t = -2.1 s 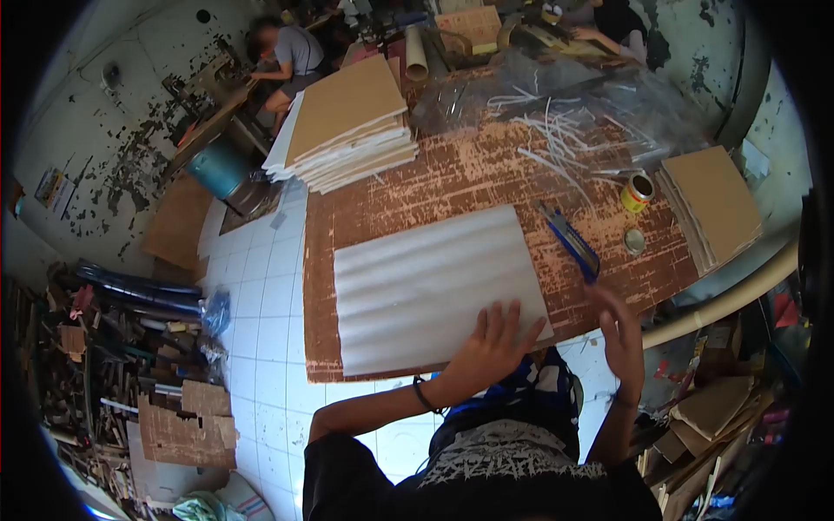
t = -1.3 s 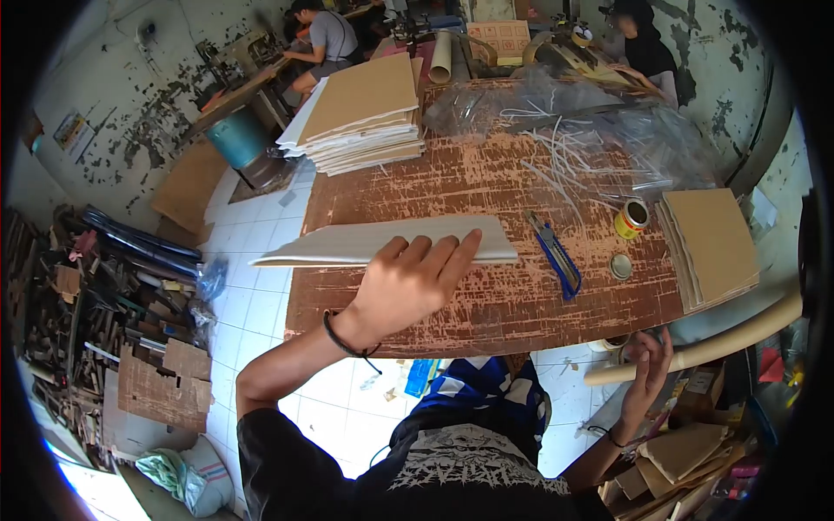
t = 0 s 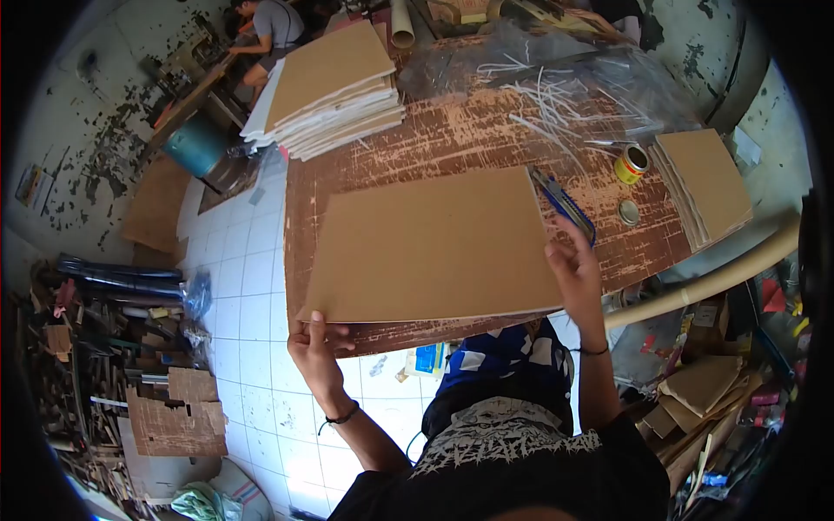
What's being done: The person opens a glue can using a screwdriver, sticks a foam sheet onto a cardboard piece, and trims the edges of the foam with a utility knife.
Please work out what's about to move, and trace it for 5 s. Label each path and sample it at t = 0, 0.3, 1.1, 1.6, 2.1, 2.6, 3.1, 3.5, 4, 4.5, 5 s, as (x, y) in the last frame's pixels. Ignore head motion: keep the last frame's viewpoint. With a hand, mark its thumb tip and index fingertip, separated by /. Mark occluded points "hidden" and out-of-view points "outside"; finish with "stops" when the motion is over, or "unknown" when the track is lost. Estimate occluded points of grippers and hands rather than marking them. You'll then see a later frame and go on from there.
round metal can lid: (629, 211) (629, 211) (635, 203) (659, 157) (649, 153) (632, 151) (635, 153) (635, 153) (637, 156) hidden hidden
left hand: (314, 311)/(318, 304) (335, 337)/(313, 320) (503, 316)/(501, 297) (499, 315)/(500, 297) (500, 312)/(500, 296) (499, 315)/(499, 299) (498, 314)/(498, 300) stops
right hand: (544, 253)/(550, 220) (569, 258)/(570, 237) (632, 211)/(645, 193) (656, 166)/(670, 134) (652, 166)/(646, 133) (640, 171)/(635, 137) (646, 164)/(649, 159) (639, 169)/(643, 158) (636, 167)/(638, 147) (630, 163)/(629, 139) (633, 166)/(632, 139)

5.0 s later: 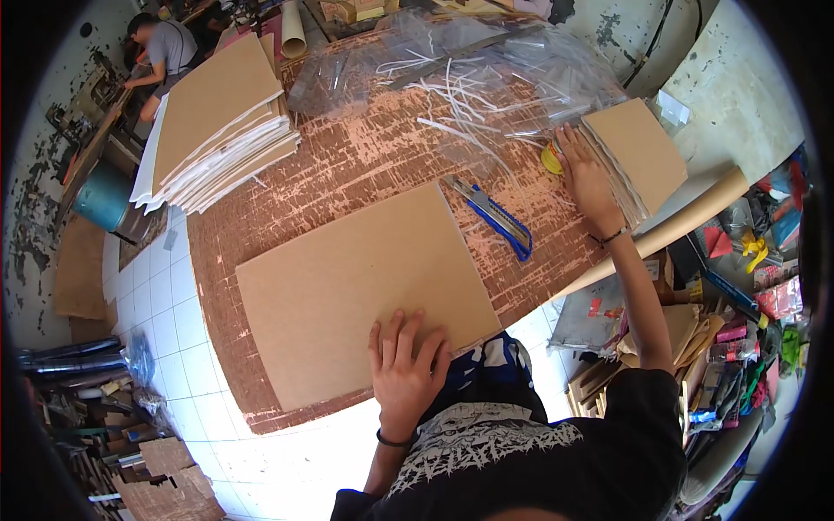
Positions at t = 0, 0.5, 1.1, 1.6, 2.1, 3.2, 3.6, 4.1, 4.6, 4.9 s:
cardboard sheet with white foam backing: (365, 293) (365, 293) (365, 293) (365, 293) (365, 293) (362, 297) (357, 295) (337, 290) (377, 203) (355, 180)
small yellow glue can: (553, 159) (638, 215) (696, 389) hidden hidden hidden hidden hidden hidden hidden
right hand: (563, 156)/(560, 128) (639, 223)/(661, 205) (701, 382)/(704, 388) (697, 377)/(709, 375) (709, 334)/(718, 334) (467, 293)/(467, 285) (466, 294)/(465, 287) (470, 354)/(469, 300) (516, 250)/(516, 232) (570, 136)/(572, 103)

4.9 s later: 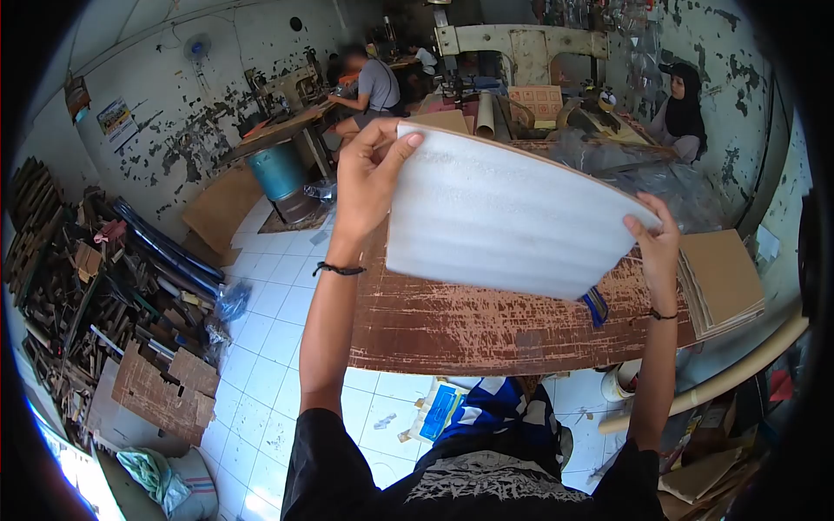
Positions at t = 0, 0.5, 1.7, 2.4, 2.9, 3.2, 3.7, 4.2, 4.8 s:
cardboard sheet with white foam backing: (506, 218) (499, 255) (497, 252) (496, 247) (491, 246) (494, 246) (496, 250) (501, 270) (472, 253)
left hand: (419, 136)/(417, 130) (389, 203)/(391, 197) (405, 289)/(395, 250) (398, 280)/(403, 263) (401, 289)/(392, 264) (405, 302)/(390, 265) (377, 285)/(393, 271) (389, 290)/(402, 284) (374, 285)/(381, 290)
right hand: (626, 215)/(634, 198) (605, 208)/(598, 200) (588, 217)/(587, 195) (570, 231)/(574, 211) (568, 223)/(572, 212) (570, 227)/(583, 218) (587, 220)/(589, 208) (589, 227)/(588, 224) (590, 248)/(588, 230)

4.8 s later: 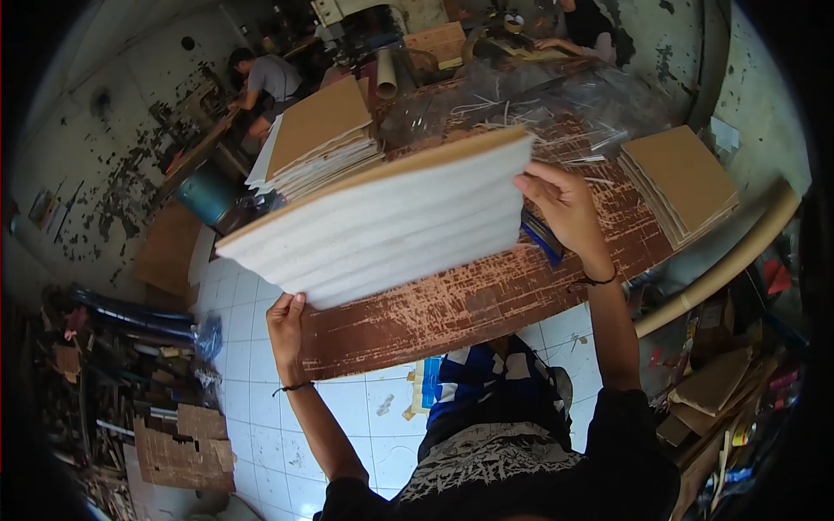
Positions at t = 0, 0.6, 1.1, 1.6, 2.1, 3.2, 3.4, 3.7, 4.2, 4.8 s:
cardboard sheet with white foam backing: (391, 224) (400, 286) (396, 292) (404, 279) (403, 284) (404, 292) (400, 290) (397, 293) (388, 295) (393, 291)
left hand: (299, 294)/(308, 295) (301, 322)/(311, 304) (448, 221)/(451, 199) (456, 213)/(456, 211) (469, 212)/(461, 210) (447, 217)/(438, 216) (432, 207)/(427, 206) (429, 210)/(429, 206) (434, 212)/(418, 184) (432, 213)/(430, 197)
right hand: (516, 186)/(509, 165) (507, 251)/(496, 240) (447, 312)/(443, 281) (461, 295)/(458, 276) (466, 287)/(462, 271) (474, 331)/(484, 281) (469, 326)/(483, 280) (423, 303)/(438, 255) (430, 309)/(436, 257) (434, 302)/(446, 254)

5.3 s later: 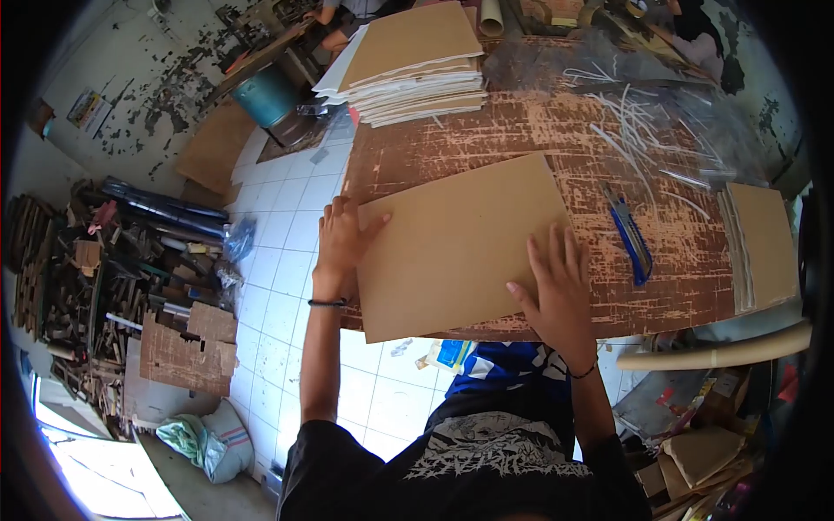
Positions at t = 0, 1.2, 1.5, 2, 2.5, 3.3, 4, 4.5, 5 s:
cardboard sheet with white foam backing: (463, 247) (455, 252) (441, 236) (511, 119) (550, 142) (518, 156) (558, 123) (491, 239) (490, 242)
left hand: (385, 219)/(365, 201) (374, 210)/(358, 200) (334, 160)/(349, 154) (326, 32)/(330, 21) (371, 33)/(385, 36) (366, 32)/(384, 37) (509, 179)/(500, 119) (536, 320)/(554, 290) (477, 207)/(478, 178)
right hand: (517, 282)/(537, 238) (523, 277)/(540, 242) (469, 348)/(473, 313) (628, 103)/(624, 82) (670, 59)/(651, 36) (676, 66)/(652, 45) (591, 69)/(584, 50) (617, 172)/(611, 156) (552, 333)/(551, 288)

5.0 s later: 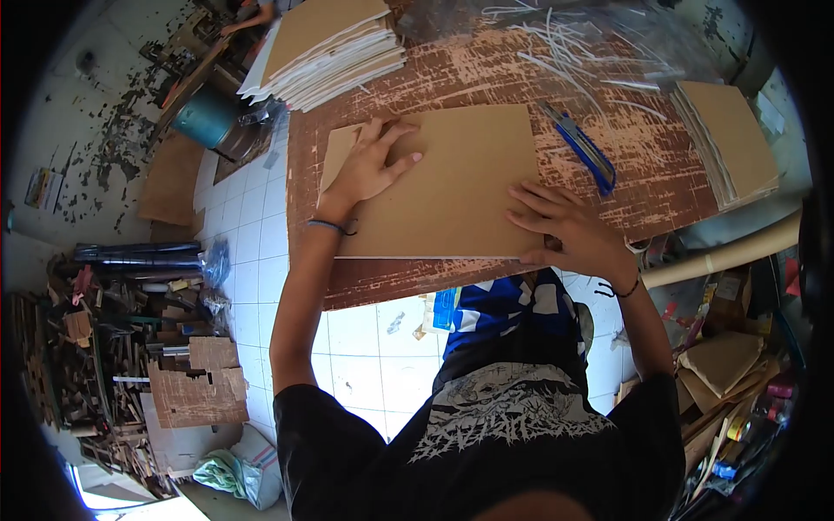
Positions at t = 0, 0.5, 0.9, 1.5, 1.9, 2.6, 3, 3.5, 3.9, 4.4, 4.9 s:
cardboard sheet with white foam backing: (437, 186) (422, 186) (393, 147) (463, 213) (469, 219) (470, 213) (465, 211) (465, 211) (465, 211) (469, 219) (461, 201)
blue utility knife: (581, 148) (581, 148) (581, 148) (585, 149) (598, 148) (624, 140) (611, 97) (534, 96) (552, 89) (594, 300) (563, 269)
left hand: (416, 157)/(411, 129) (397, 114)/(384, 113) (310, 106)/(326, 115) (381, 217)/(362, 207) (478, 140)/(478, 110) (485, 138)/(470, 117) (493, 135)/(470, 113) (494, 131)/(472, 113) (494, 132)/(474, 114) (491, 126)/(472, 110) (490, 110)/(482, 97)
right hand: (525, 263)/(512, 217) (536, 243)/(528, 206) (600, 146)/(600, 124) (583, 177)/(599, 139) (610, 160)/(614, 137) (625, 145)/(636, 122) (579, 85)/(577, 79) (504, 87)/(508, 74) (521, 72)/(521, 62) (576, 313)/(583, 278) (564, 277)/(561, 243)

